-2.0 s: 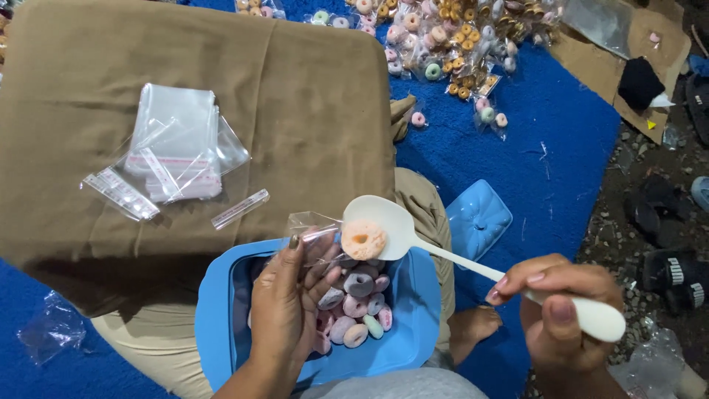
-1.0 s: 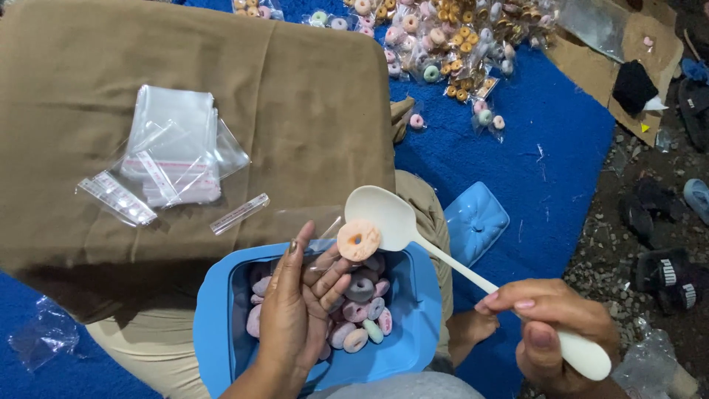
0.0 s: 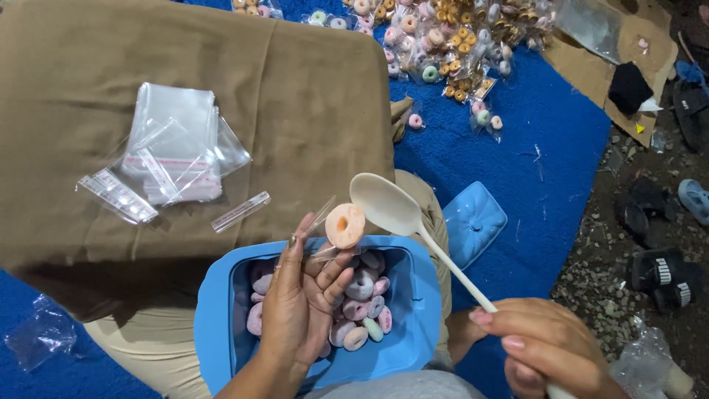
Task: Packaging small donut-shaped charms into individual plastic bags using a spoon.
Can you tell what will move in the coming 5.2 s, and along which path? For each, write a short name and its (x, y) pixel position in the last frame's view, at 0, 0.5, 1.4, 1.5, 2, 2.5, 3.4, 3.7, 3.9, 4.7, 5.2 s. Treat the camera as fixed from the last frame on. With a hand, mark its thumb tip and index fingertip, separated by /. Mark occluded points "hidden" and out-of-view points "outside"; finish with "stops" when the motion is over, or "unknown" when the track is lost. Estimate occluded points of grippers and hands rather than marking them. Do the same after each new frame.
white plastic spoon: (456, 273) (454, 282) (349, 331) stops
peach donut charm: (345, 225) (326, 231) (326, 230) (335, 231) (365, 231) (379, 270) (393, 270) (388, 276) (385, 279) (385, 294) (379, 295)
small clear plastic bag: (332, 231) (324, 230) (331, 226) (338, 224) (365, 228) (377, 265) (391, 265) (389, 263) (386, 268) (385, 282) (381, 280)
left hand: (296, 240)/(310, 215) (300, 241)/(316, 220) (309, 249)/(318, 219) (320, 250)/(331, 222) (343, 271)/(341, 220) (357, 269)/(365, 258) (378, 283)/(380, 255) (367, 277)/(376, 254) (375, 285)/(369, 249) (367, 279)/(374, 248) (366, 284)/(377, 252)
right hand: (521, 361)/(516, 345) (550, 383)/(540, 353) (436, 296)/(420, 268) (400, 280)/(392, 252) (384, 262)/(389, 255) (409, 277)/(408, 272) (418, 266)/(424, 259) (407, 284)/(417, 256) (406, 270)/(420, 264) (384, 264)/(381, 245) (416, 236)/(410, 236)

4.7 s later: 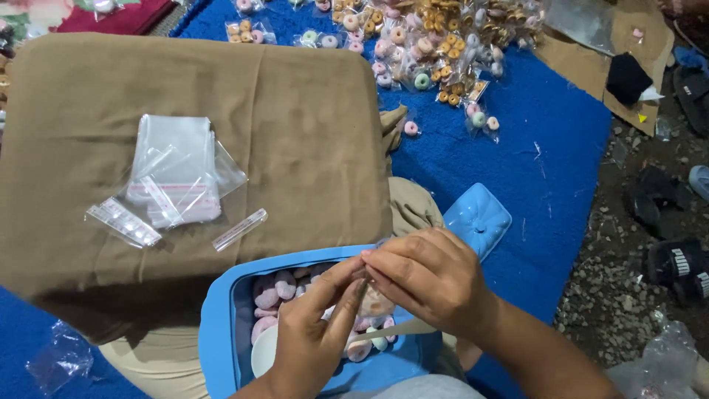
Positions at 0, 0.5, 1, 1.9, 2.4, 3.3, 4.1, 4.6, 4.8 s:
peach donut charm: (376, 301) (373, 303) (346, 306) (352, 299) (359, 304) (374, 344) (378, 355) (370, 341) (368, 331)
small clear plastic bag: (374, 290) (375, 289) (350, 291) (353, 287) (359, 287) (374, 333) (378, 346) (371, 332) (370, 323)
left hand: (359, 288)/(364, 258) (360, 293)/(368, 261) (324, 292)/(321, 259) (335, 297)/(330, 257) (341, 289)/(335, 249) (335, 323)/(353, 310) (364, 359)/(346, 299) (348, 319)/(358, 299) (349, 316)/(356, 295)
right hand: (372, 273)/(368, 254) (405, 243)/(398, 244) (462, 211)/(462, 206) (385, 276)/(385, 271) (390, 275)/(391, 267) (415, 309)/(395, 310) (418, 318)/(395, 327) (417, 306)/(393, 297) (414, 304)/(388, 269)

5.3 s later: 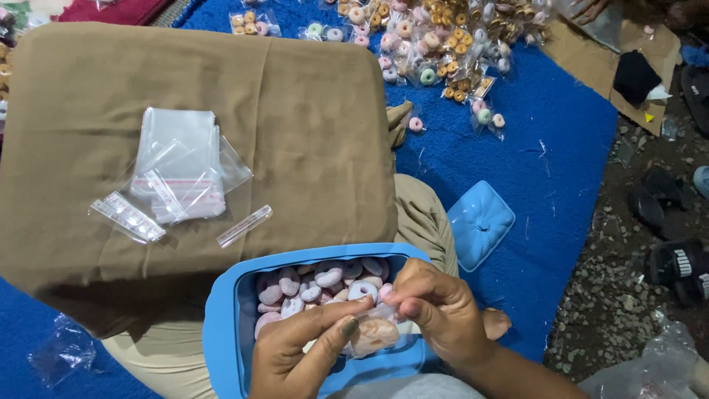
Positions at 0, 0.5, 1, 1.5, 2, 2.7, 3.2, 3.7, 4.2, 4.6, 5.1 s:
white plastic spoon: (347, 339) (347, 339) (347, 339) (347, 339) (347, 339) (347, 339) (347, 339) (347, 339) (402, 295) (445, 290) (428, 306)
peach donut charm: (373, 335) (433, 163) (392, 110) stops
small clear plastic bag: (373, 328) (435, 159) (395, 111) stops
small clear plastic bag: (239, 217) (239, 217) (230, 192) (342, 272) (347, 282) (359, 298) (345, 263) (322, 256) (289, 225) (291, 231) (307, 242)
left hand: (353, 322)/(366, 305) (206, 232)/(196, 209) (249, 235)/(246, 228) (350, 288)/(346, 250) (362, 298)/(352, 253) (347, 280)/(355, 247) (341, 298)/(333, 250) (302, 274)/(306, 271) (251, 254)/(253, 249) (259, 257)/(263, 253) (278, 260)/(282, 256)
right hand: (406, 304)/(390, 303) (465, 147)/(461, 139) (424, 209)/(416, 188) (375, 278)/(376, 272) (382, 265)/(380, 267) (375, 284)/(381, 278) (376, 280)/(367, 242) (389, 307)/(377, 281) (463, 315)/(442, 296) (508, 308)/(484, 286) (481, 320)/(457, 303)

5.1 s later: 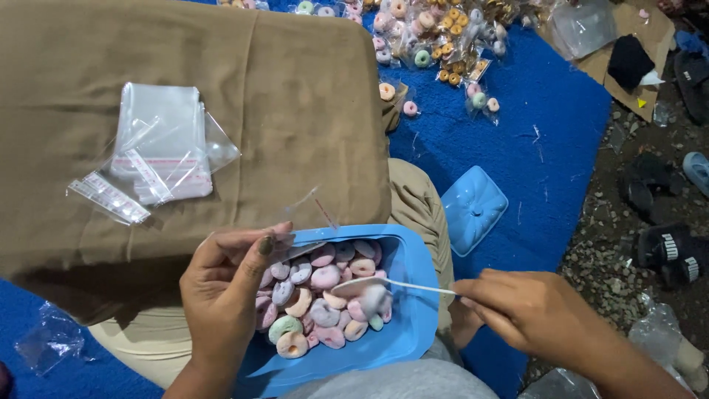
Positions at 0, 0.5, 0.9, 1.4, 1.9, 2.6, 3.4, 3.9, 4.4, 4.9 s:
white plastic spoon: (421, 288) (438, 262) (449, 292) (462, 304) (420, 278) (491, 233) (489, 288) (505, 310) (416, 311) (411, 305)
small clear plastic bag: (297, 224) (303, 233) (314, 243) (302, 238) (311, 245) (325, 252) (337, 264) (314, 251) stops
pink donut charm: hidden (357, 308) (357, 308) (357, 308) (351, 305) (376, 252) (341, 262) (304, 260) (311, 258) (304, 263)
left hand: (268, 243)/(271, 238) (270, 248)/(275, 247) (287, 252)/(290, 254) (268, 253)/(271, 254) (279, 255)/(284, 256) (290, 257)/(298, 259) (311, 269)/(330, 243) (284, 266)/(297, 237) (293, 265)/(303, 235) (291, 270)/(302, 233)
right hand: (474, 302)/(449, 285) (501, 256)/(475, 257) (513, 282)/(481, 292) (539, 348)/(493, 316) (482, 264)/(455, 271) (607, 212)/(558, 224) (590, 353)/(563, 321) (554, 340)/(530, 314) (422, 315)/(432, 312) (467, 331)/(424, 303)

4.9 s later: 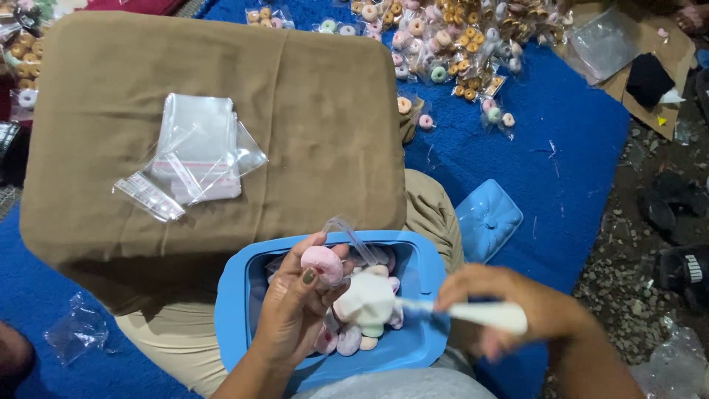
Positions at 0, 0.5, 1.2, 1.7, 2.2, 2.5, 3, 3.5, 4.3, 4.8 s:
white plastic spoon: (427, 307) (424, 317) (391, 334) stops
small clear plastic bag: (335, 255) (341, 251) (370, 256) (382, 250) (379, 267) (392, 252) (394, 249) (387, 258) (382, 263) (381, 277)
pink donut charm: (322, 266) (327, 261) (361, 260) (379, 265) (378, 272) (389, 264) (392, 259) (385, 269) (382, 278) (379, 288)
left hand: (312, 270)/(322, 237) (322, 267)/(324, 233) (354, 266)/(358, 238) (361, 268)/(355, 232) (358, 267)/(360, 256) (386, 292)/(367, 237) (382, 290)/(373, 249) (376, 279)/(372, 244) (356, 258)/(359, 248) (368, 269)/(377, 245)
right hand: (480, 335)/(439, 308) (489, 351)/(440, 334) (399, 283)/(394, 253) (408, 259)/(412, 252) (397, 267)/(402, 260) (411, 251)/(416, 246) (420, 246)/(421, 245) (409, 258)/(406, 251) (414, 255)/(414, 246) (378, 251)/(377, 239)

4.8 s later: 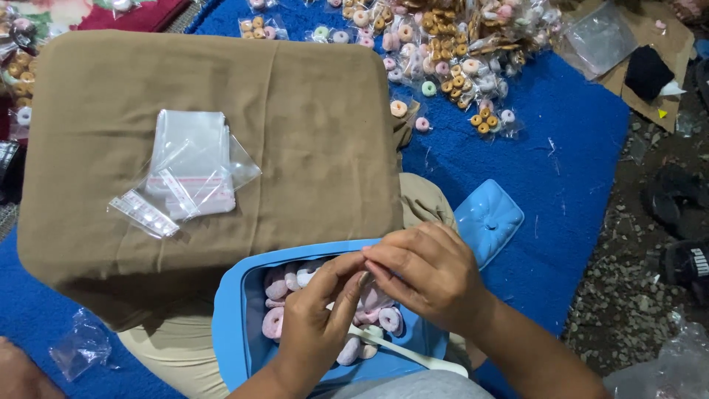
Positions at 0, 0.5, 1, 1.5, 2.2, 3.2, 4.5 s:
small clear plastic bag: (374, 288) (378, 283) (372, 278) (374, 281) (381, 298) (389, 308) (385, 289)
pink donut charm: (374, 297) (378, 294) (372, 290) (376, 293) (386, 310) (394, 321) (384, 295)
left hand: (362, 279)/(371, 255) (353, 281)/(364, 261) (337, 274)/(343, 250) (343, 277)/(346, 248) (343, 285)/(359, 267) (368, 303)/(364, 262) (379, 305)/(359, 246)
right hand: (371, 262)/(369, 250) (461, 228)/(458, 229) (480, 241)/(482, 248) (421, 264)/(414, 245) (414, 277)/(398, 262) (414, 299)/(401, 291) (395, 289)/(381, 257)

